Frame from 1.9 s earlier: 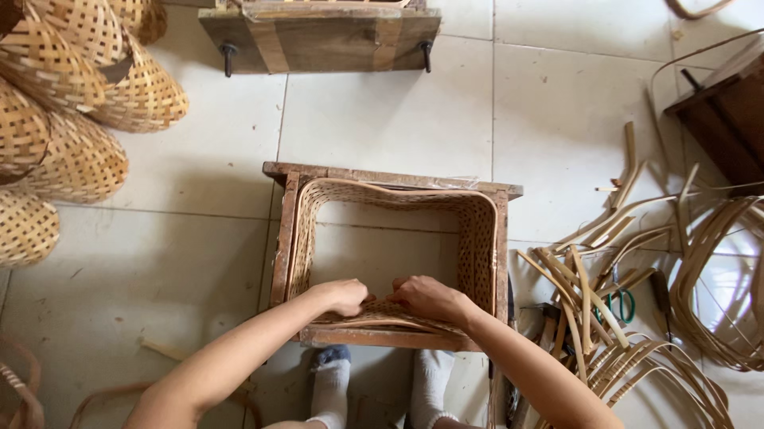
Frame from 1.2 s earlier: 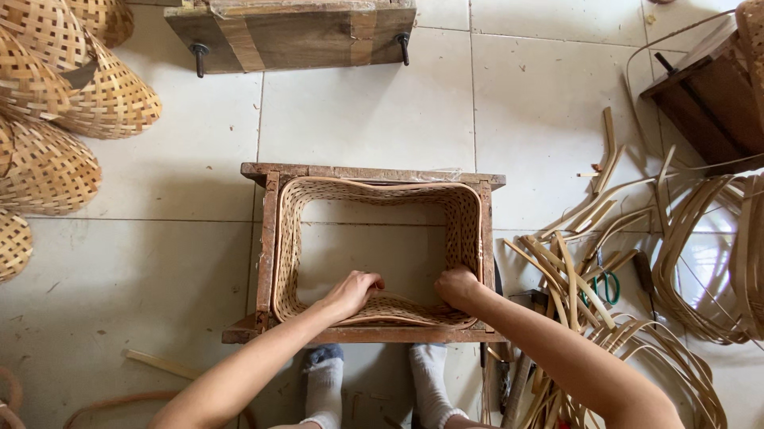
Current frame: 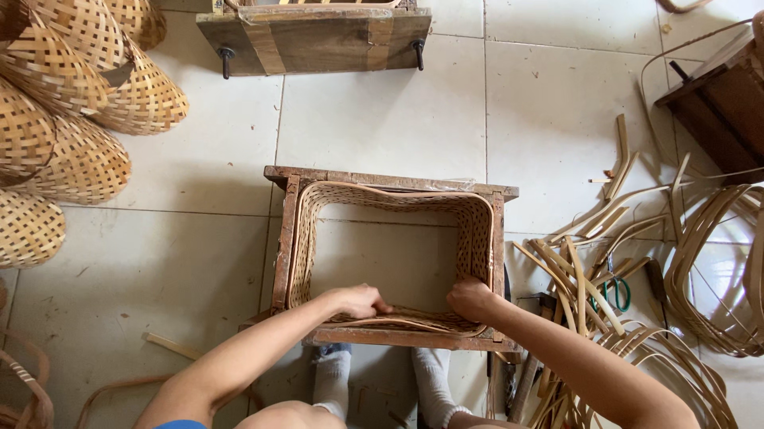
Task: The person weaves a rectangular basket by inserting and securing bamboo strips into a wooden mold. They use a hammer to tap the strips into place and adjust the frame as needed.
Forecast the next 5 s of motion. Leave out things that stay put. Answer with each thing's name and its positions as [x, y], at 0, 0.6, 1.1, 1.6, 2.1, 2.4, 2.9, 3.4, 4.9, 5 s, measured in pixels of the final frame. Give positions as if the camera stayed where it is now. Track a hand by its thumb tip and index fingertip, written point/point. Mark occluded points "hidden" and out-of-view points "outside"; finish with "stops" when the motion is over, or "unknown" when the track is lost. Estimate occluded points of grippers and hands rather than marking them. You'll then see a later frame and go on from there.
rectangular woven basket body: [390, 257] [387, 256] [384, 270] [391, 267] [393, 279] [384, 264] stops
left hand: [371, 311]/[393, 311] [376, 350]/[382, 319] [386, 209]/[391, 180] [390, 206]/[398, 181] [390, 198]/[403, 181] [315, 276]/[309, 249] [130, 387]/[104, 374] [321, 299]/[325, 279] [307, 320]/[311, 303] [305, 328]/[308, 313]
right hand: [459, 305]/[466, 306] [402, 359]/[396, 315] [415, 225]/[417, 184] [412, 208]/[408, 194] [416, 209]/[412, 181] [419, 202]/[418, 171] [440, 231]/[439, 194] [620, 366]/[636, 356] [379, 333]/[351, 314] [374, 336]/[348, 318]

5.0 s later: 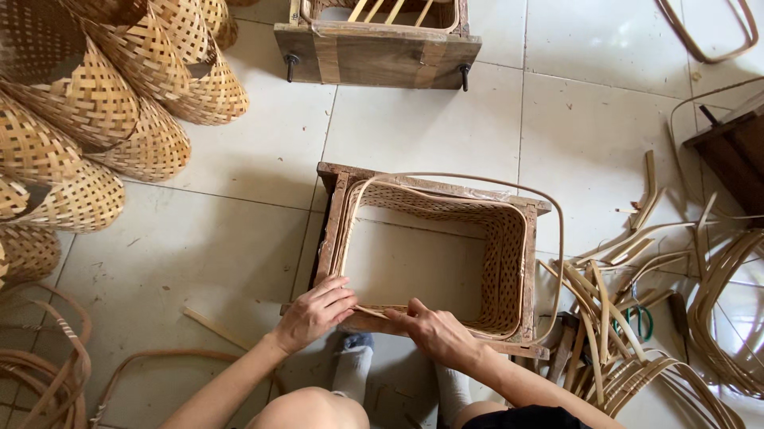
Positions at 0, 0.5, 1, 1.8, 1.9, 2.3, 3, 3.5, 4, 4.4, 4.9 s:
thin bamboo rim hoop: [450, 257] [436, 241] [434, 243] [435, 245] [436, 245] [436, 247] [436, 245] [426, 238] [427, 239] stops
left hand: [348, 312]/[353, 298] [357, 343]/[345, 304] [352, 343]/[345, 306] [353, 340]/[344, 307] [355, 340]/[344, 308] [359, 336]/[345, 307] [357, 335]/[343, 305] stops
right hand: [413, 326]/[389, 306] [397, 317]/[380, 306] [398, 319]/[382, 309] [399, 318]/[383, 311] [400, 318]/[385, 310] [414, 319]/[405, 305] [511, 296]/[532, 262] [523, 257]/[522, 246] [533, 288]/[528, 257] [524, 285]/[525, 256] [498, 345]/[494, 312]

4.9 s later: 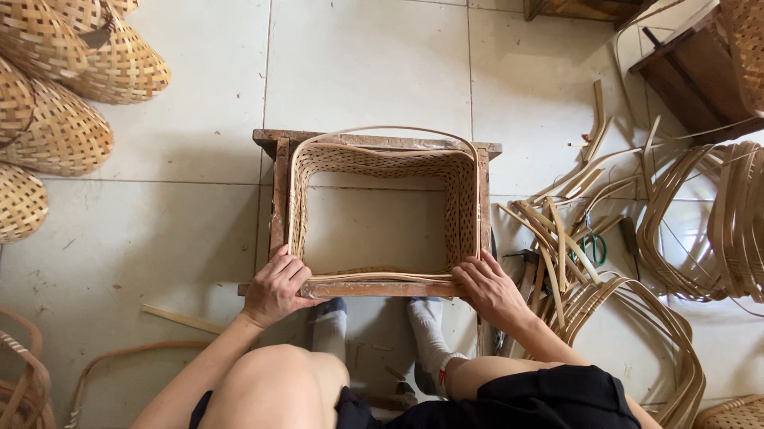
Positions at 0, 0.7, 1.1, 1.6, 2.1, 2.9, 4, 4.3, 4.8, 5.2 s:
left hand: [326, 299]/[305, 272] [318, 295]/[300, 271] [318, 295]/[302, 271] [323, 291]/[306, 266] [326, 288]/[306, 266] [328, 285]/[307, 264] [323, 290]/[308, 263] [324, 290]/[306, 264] [298, 180]/[281, 176] [304, 181]/[278, 176]
right hand: [463, 292]/[456, 262] [452, 287]/[451, 268] [447, 295]/[456, 272] [432, 287]/[427, 264] [393, 269]/[391, 266] [403, 212]/[417, 203] [443, 259]/[470, 252] [399, 119]/[393, 111] [406, 157]/[396, 149] [406, 173]/[398, 165]

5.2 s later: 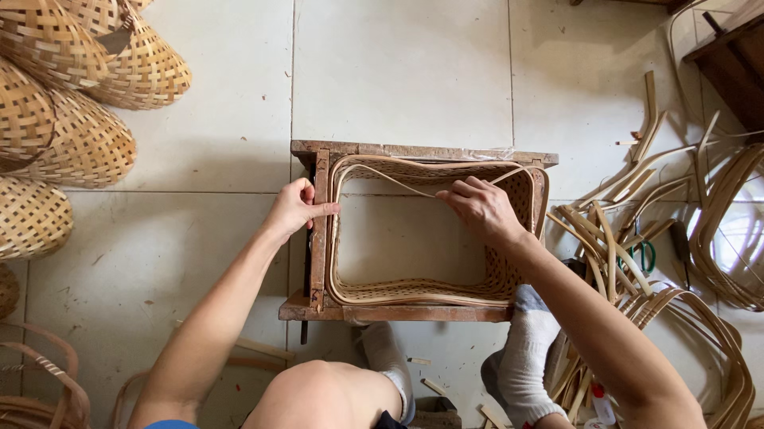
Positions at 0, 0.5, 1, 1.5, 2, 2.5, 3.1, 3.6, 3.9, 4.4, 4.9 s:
thin bamboo rim hoop: [434, 236] [432, 234] [431, 239] [427, 236] [417, 235] [416, 232] [423, 234] [422, 238] [420, 234] [421, 231] [429, 229]
left hand: [336, 206]/[309, 200] [423, 177]/[448, 156] [438, 174]/[442, 177] [438, 172]/[436, 180] [441, 188]/[436, 186] [438, 192]/[431, 197] [438, 189]/[431, 192] [437, 195]/[430, 192] [432, 200]/[425, 195] [446, 189]/[437, 137] [454, 189]/[435, 148]
right hand: [450, 201]/[441, 193] [450, 188]/[443, 173] [531, 254]/[540, 243] [528, 260]/[537, 244] [533, 250]/[535, 242] [522, 244]/[532, 240] [556, 318]/[535, 290] [494, 283]/[491, 257] [525, 209]/[524, 171] [413, 296]/[414, 286] [397, 294]/[408, 286]

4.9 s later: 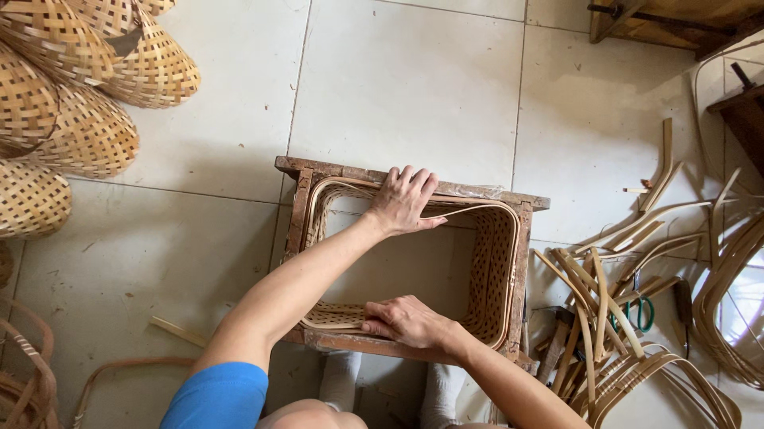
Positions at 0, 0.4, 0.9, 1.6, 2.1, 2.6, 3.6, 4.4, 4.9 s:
rectangular wooden mold: [406, 265] [406, 265] [406, 265] [406, 265] [406, 265] [406, 265] [406, 265] [359, 195] [375, 275]
rectangular woven basket body: [408, 261] [408, 261] [408, 261] [408, 261] [408, 261] [408, 261] [408, 261] [360, 193] [380, 270]
thin bamboo rim hoop: [408, 261] [407, 260] [406, 258] [410, 258] [391, 257] [403, 265] [412, 266] [357, 185] [381, 264]
flat bamboo strip: hidden hidden hidden hidden hidden hidden hidden [596, 322] [572, 340]
left hand: [443, 221]/[427, 178] [445, 215]/[429, 179] [294, 300]/[297, 291] [312, 228]/[290, 215] [408, 320]/[409, 314] [410, 360]/[412, 319] [401, 342]/[406, 323] [383, 320]/[402, 296] [389, 403]/[410, 372]
right hand: [363, 327]/[377, 319] [363, 326]/[373, 320] [365, 325]/[355, 314] [369, 329]/[360, 319] [494, 328]/[488, 325] [460, 317]/[447, 310] [303, 247]/[312, 249] [581, 385]/[593, 384] [576, 384]/[584, 376]

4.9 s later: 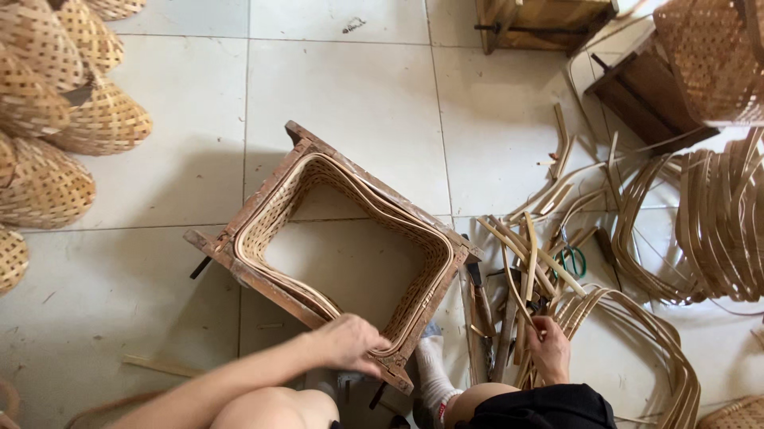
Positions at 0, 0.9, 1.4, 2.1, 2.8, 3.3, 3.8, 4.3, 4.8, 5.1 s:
flat bamboo strip: [517, 292] [562, 294] [526, 252] [398, 218] [362, 210] [366, 211] [370, 227] [369, 206] [382, 208] [379, 205]
left hand: [375, 369]/[388, 338] [431, 286]/[429, 273] [428, 289]/[423, 280] [442, 264]/[433, 239] [410, 239]/[403, 224] [407, 240]/[410, 243] [393, 239]/[404, 243] [396, 223]/[397, 228] [376, 196]/[370, 203] [373, 195]/[371, 199]
right hand: [530, 327]/[534, 320] [592, 265]/[580, 260] [430, 278]/[428, 267] [351, 166]/[354, 166] [315, 156]/[322, 158] [315, 161]/[324, 163] [318, 186]/[324, 180] [359, 174]/[357, 161] [421, 227]/[416, 200] [401, 208]/[398, 189]

